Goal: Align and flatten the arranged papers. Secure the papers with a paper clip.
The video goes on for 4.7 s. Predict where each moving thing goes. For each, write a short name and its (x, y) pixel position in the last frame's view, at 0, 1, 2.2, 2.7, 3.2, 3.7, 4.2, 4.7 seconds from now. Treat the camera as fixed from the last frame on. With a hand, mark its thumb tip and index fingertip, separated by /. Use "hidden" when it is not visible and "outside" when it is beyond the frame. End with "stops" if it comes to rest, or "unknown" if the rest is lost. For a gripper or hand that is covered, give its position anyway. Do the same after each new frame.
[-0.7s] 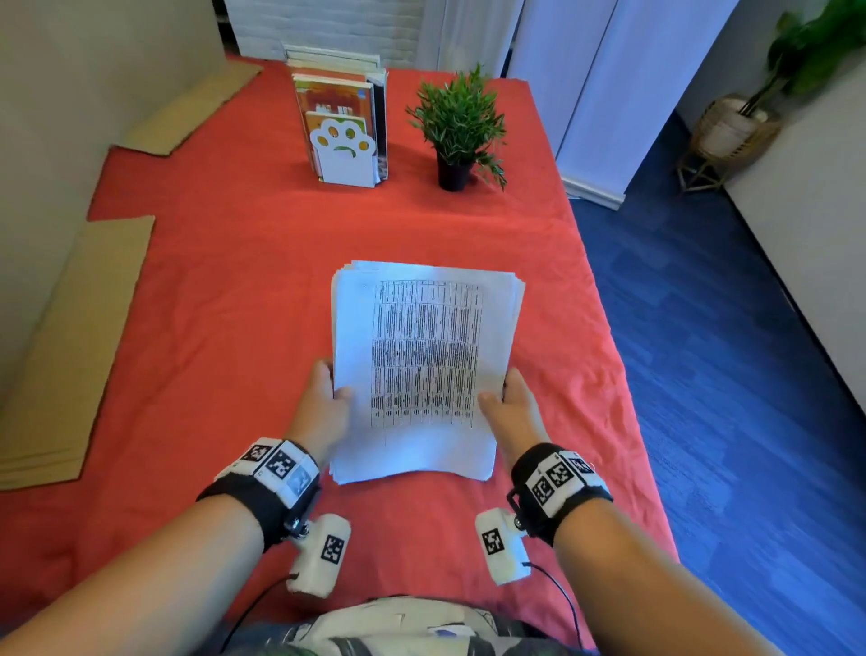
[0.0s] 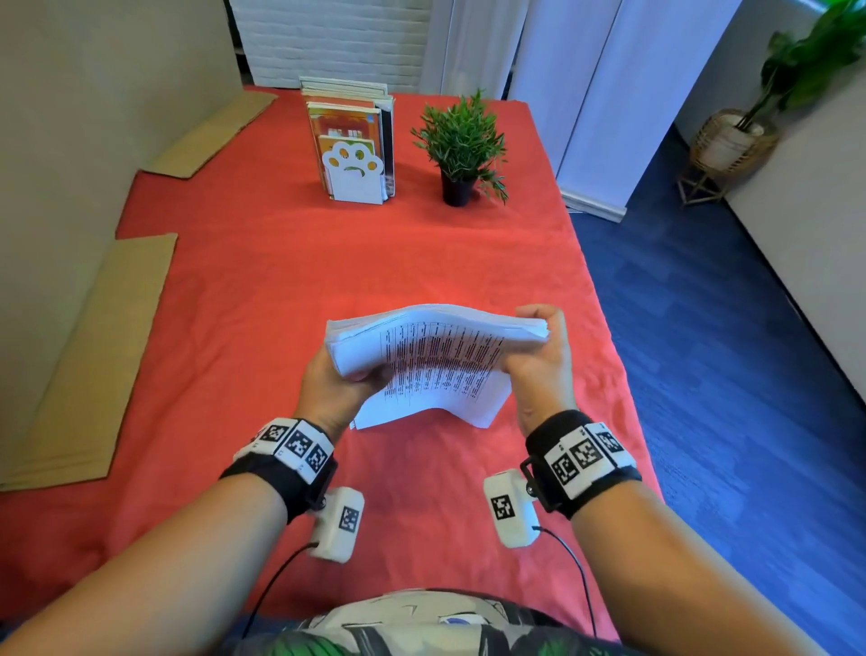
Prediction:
stack of printed papers: (433, 363) (474, 340) (432, 366) (419, 468) (410, 477) stops
purple binder clip: hidden hidden hidden (574, 463) (452, 434) (424, 460) (418, 418) (411, 376)
left hand: (396, 371)/(377, 334) (385, 359)/(382, 332) (387, 371)/(384, 360) (377, 454)/(343, 450) (373, 464)/(334, 457) (373, 393)/(356, 362) (386, 384)/(383, 394) (387, 392)/(387, 394)
right hand: (500, 363)/(513, 318) (414, 357)/(377, 286) (500, 377)/(503, 365) (582, 467)/(595, 452) (451, 424)/(469, 440) (430, 453)/(417, 449) (429, 448)/(448, 469) (413, 369)/(397, 361)

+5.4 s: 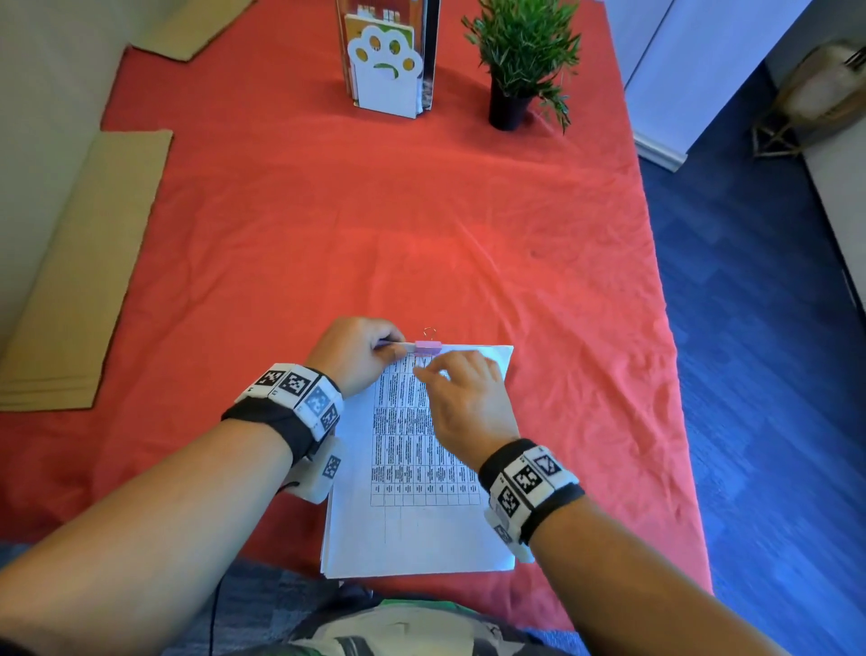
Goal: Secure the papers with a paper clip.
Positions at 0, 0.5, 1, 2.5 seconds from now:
stack of printed papers: (415, 456) (428, 458) (434, 318) (517, 235)
purple binder clip: (428, 348) (441, 355) (386, 194) (386, 194)
left hand: (410, 348)/(405, 354) (424, 356)/(413, 364) (359, 199)/(361, 210) (329, 439)/(290, 364)
right hand: (441, 392)/(420, 372) (439, 372)/(437, 323) (512, 363)/(509, 361) (534, 300)/(535, 296)

